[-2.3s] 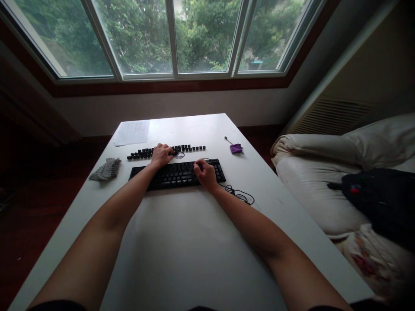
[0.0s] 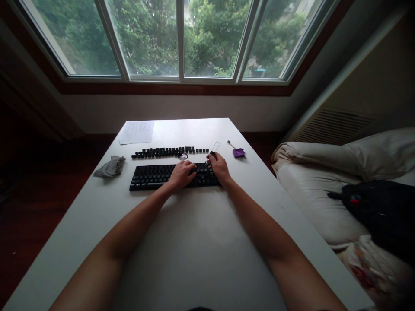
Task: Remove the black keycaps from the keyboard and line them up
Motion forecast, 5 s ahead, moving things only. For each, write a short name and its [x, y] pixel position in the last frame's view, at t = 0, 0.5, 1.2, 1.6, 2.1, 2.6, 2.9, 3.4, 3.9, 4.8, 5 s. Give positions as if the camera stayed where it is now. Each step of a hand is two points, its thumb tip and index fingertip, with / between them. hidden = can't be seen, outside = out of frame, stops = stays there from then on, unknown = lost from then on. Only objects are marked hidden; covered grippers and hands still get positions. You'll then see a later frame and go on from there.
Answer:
black wire keycap puller: [214, 153] [210, 159] [216, 151] [208, 155] [201, 160] [197, 160] [203, 157] [206, 149] [203, 156] [198, 160] [197, 161]
right hand: [210, 155]/[208, 158] [210, 156]/[209, 155] [215, 151]/[213, 152] [207, 157]/[205, 157] [201, 161]/[200, 161] [199, 162]/[197, 162] [203, 157]/[203, 157] [206, 152]/[204, 154] [199, 160]/[197, 159] stops

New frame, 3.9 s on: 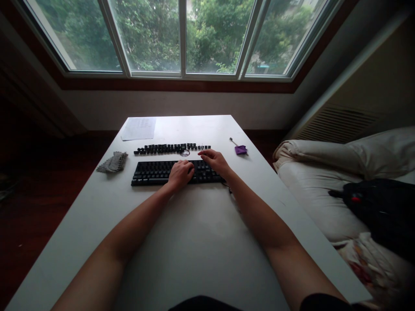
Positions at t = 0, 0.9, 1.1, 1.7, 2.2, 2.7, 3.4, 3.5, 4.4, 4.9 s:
black wire keycap puller: [206, 152] [200, 157] [200, 157] [201, 159] [201, 159] [208, 158] [201, 160] [201, 160] [219, 151] [220, 151]
black keycap: hidden hidden hidden hidden [199, 165] [204, 162] [198, 163] [197, 163] [190, 165] [188, 149]
left hand: [194, 169]/[194, 170] [194, 170]/[194, 170] [194, 169]/[194, 170] [194, 169]/[194, 170] [194, 170]/[194, 170] [194, 170]/[194, 168] [195, 170]/[197, 165] [194, 170]/[198, 165] [189, 167]/[192, 164] [188, 152]/[190, 150]
right hand: [202, 156]/[199, 155] [202, 159]/[200, 158] [202, 159]/[200, 158] [202, 164]/[201, 163] [202, 163]/[202, 162] [206, 161]/[208, 159] [200, 165]/[202, 162] [200, 165]/[201, 163] [219, 151]/[222, 151] [221, 151]/[223, 151]

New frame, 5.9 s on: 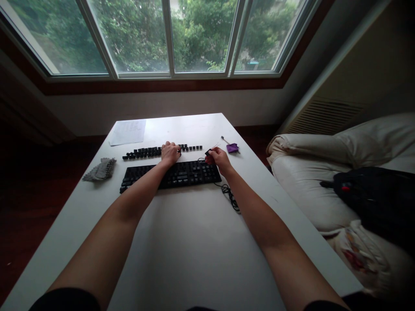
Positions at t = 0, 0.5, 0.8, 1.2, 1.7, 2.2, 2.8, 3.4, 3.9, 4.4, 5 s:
black wire keycap puller: [209, 151] [206, 151] [200, 154] [197, 156] [200, 159] [199, 159] [198, 159] [201, 157] [201, 156] [204, 153] [201, 154]
black keycap: hidden hidden hidden [195, 164] [197, 163] [195, 163] [194, 163] [182, 151] [182, 149] hidden hidden
left hand: [180, 153]/[181, 152] [182, 153]/[182, 152] [188, 163]/[188, 162] [189, 167]/[190, 164] [190, 169]/[191, 166] [193, 169]/[194, 166] [192, 167]/[193, 164] [182, 154]/[185, 152] [183, 152]/[184, 150] [184, 153]/[185, 150] [193, 168]/[195, 167]
right hand: [208, 151]/[211, 152] [205, 152]/[207, 152] [199, 157]/[199, 155] [197, 159]/[196, 158] [200, 165]/[200, 163] [199, 163]/[200, 160] [197, 163]/[200, 160] [200, 159]/[204, 158] [200, 159]/[204, 157] [203, 155]/[206, 154] [201, 156]/[201, 158]

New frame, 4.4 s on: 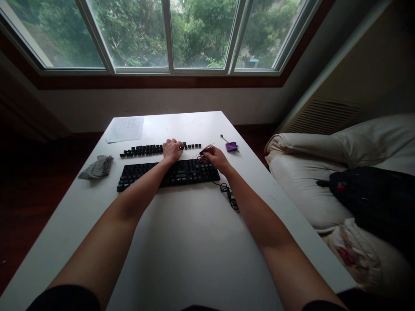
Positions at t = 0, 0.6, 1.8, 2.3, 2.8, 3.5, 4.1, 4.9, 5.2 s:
black wire keycap puller: [204, 151] [200, 153] [204, 157] [202, 155] [197, 156] [196, 160] [206, 154] stops
black keycap: hidden [199, 161] [201, 162] [199, 159] [193, 161] [194, 163] [190, 166] [186, 160] [185, 149]
left hand: [182, 151]/[183, 148] [192, 167]/[194, 165] [194, 170]/[195, 164] [194, 169]/[195, 163] [192, 167]/[194, 164] [193, 169]/[194, 166] [190, 170]/[192, 167] [185, 162]/[188, 158] [184, 153]/[186, 151]
right hand: [202, 153]/[205, 152] [200, 154]/[200, 157] [202, 162]/[203, 160] [202, 159]/[204, 157] [195, 161]/[197, 159] [196, 164]/[198, 163] [205, 156]/[208, 155] stops

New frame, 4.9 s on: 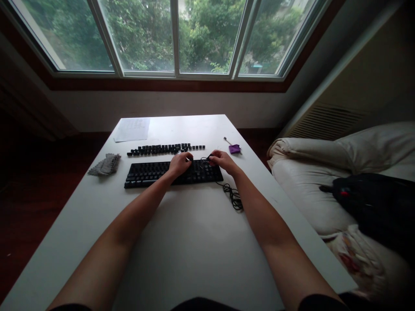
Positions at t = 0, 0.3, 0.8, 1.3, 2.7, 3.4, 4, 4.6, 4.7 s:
black keycap: [191, 161] [190, 150] [189, 149] [189, 150] [189, 149] [191, 150] hidden hidden hidden
left hand: [190, 162]/[193, 159] [189, 154]/[191, 152] stops

